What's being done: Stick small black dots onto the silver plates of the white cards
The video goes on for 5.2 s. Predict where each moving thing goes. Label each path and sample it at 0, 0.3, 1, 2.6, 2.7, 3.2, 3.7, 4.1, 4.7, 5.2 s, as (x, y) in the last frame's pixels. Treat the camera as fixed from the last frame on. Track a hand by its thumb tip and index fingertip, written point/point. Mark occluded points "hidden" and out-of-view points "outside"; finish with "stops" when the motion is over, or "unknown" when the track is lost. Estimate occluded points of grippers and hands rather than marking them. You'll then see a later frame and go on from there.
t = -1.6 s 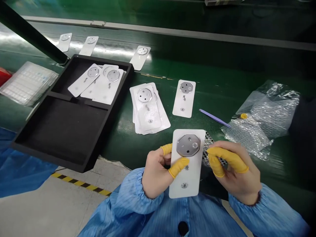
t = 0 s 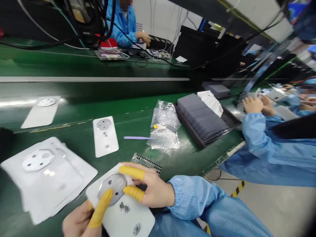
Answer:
white card with silver plate: (121, 205) (132, 202) (101, 142) stops
white card with silver plate: (41, 111) (41, 111) (41, 111) (41, 111) (41, 111) (78, 101) (62, 93) (128, 183) (129, 189) (128, 194)
clear sheet of black dots: (147, 166) (144, 169) (140, 176) (144, 179) (146, 177) (141, 182) stops
right hand: (125, 199)/(119, 172) (135, 180)/(131, 159) (152, 189)/(141, 183) (134, 197)/(129, 195) (134, 188)/(130, 187) (141, 181)/(133, 175) (151, 169)/(146, 163) (142, 169)/(136, 164) (135, 198)/(121, 184) (138, 189)/(134, 166)

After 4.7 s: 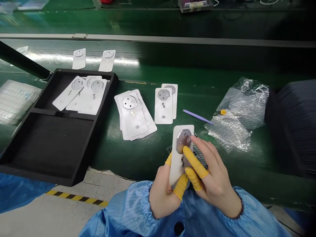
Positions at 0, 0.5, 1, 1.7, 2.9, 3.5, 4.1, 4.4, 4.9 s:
white card with silver plate: (181, 157) (182, 160) (175, 163) (161, 173) (163, 170) (158, 178) (157, 185) (158, 180) (162, 172)
clear sheet of black dots: (197, 153) (197, 153) (192, 151) (187, 150) (185, 140) stops
left hand: (190, 178)/(187, 159) (188, 174)/(180, 144) (181, 154)/(180, 148) (171, 159)/(171, 153) (176, 158)/(179, 158) (172, 168)/(165, 145) (175, 176)/(175, 168) (173, 174)/(173, 172) (174, 166)/(171, 144)
right hand: (189, 168)/(185, 151) (192, 162)/(201, 142) (185, 165)/(186, 150) (196, 163)/(189, 153) (179, 159)/(173, 153) (178, 162)/(168, 155) (179, 172)/(169, 165) (180, 173)/(167, 159) (185, 163)/(186, 142)

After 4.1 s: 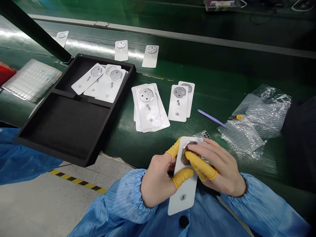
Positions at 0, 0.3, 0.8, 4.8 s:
white card with silver plate: (185, 175) (185, 172) (188, 165) hidden
left hand: (193, 171)/(192, 164) (190, 170)/(189, 168) (194, 162)/(189, 140) (292, 30)/(277, 28)
right hand: (197, 168)/(187, 160) (196, 170)/(185, 154) (200, 161)/(206, 140) (263, 164)/(274, 152)

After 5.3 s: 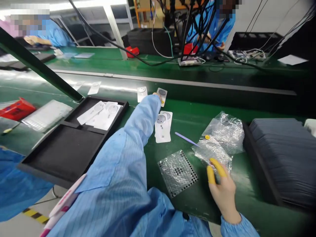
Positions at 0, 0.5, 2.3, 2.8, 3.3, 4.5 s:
white card with silver plate: (155, 115) (130, 142) hidden hidden (121, 171) (152, 174)
clear sheet of black dots: (177, 172) (176, 172) hidden hidden (170, 163) (170, 163)
right hand: (206, 171)/(208, 160) (185, 171)/(185, 166) unknown

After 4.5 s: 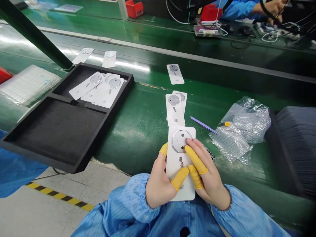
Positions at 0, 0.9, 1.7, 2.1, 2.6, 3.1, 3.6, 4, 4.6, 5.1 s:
white card with silver plate: (181, 163) (181, 169) (175, 169) (173, 168) (171, 168) (170, 167) (170, 167) (148, 124) (146, 125) (129, 137)
white card with silver plate: (175, 74) (175, 74) (175, 74) (175, 74) (175, 74) (175, 74) (175, 74) (175, 74) (200, 77) (177, 64)
left hand: (190, 168)/(181, 143) (187, 164)/(185, 176) (181, 164)/(184, 169) (177, 163)/(179, 168) (180, 162)/(180, 164) (174, 153)/(174, 152) (177, 151)/(175, 156) (157, 113)/(151, 111) (144, 108)/(146, 103) (130, 109)/(143, 101)
right hand: (193, 168)/(190, 149) (192, 174)/(198, 160) (188, 172)/(191, 158) (186, 171)/(187, 158) (181, 169)/(181, 154) (181, 162)/(181, 144) (178, 160)/(174, 146) (184, 138)/(184, 122) (200, 78)/(201, 76) (178, 64)/(177, 62)

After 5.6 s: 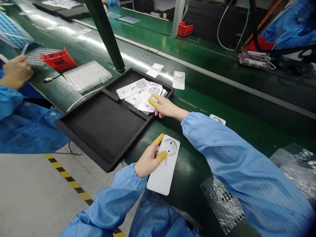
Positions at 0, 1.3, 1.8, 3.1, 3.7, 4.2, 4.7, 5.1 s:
white card with silver plate: (164, 165) (178, 147) (179, 146) (179, 144) (178, 148) (176, 147) (177, 154) (266, 232)
purple tweezers: hidden (191, 147) (193, 149) (189, 148) (191, 147) (192, 143) (249, 149) (296, 172)
left hand: (171, 153)/(164, 136) (177, 154)/(175, 152) (176, 155)/(180, 145) (177, 151)/(178, 149) (174, 155)/(178, 152) (175, 159)/(180, 149) (181, 154)/(177, 136) outside/(263, 204)
right hand: (147, 101)/(150, 96) (198, 154)/(187, 147) (199, 157)/(189, 147) (198, 160)/(188, 150) (199, 160)/(188, 149) (197, 157)/(186, 156) (246, 146)/(240, 142) (295, 229)/outside

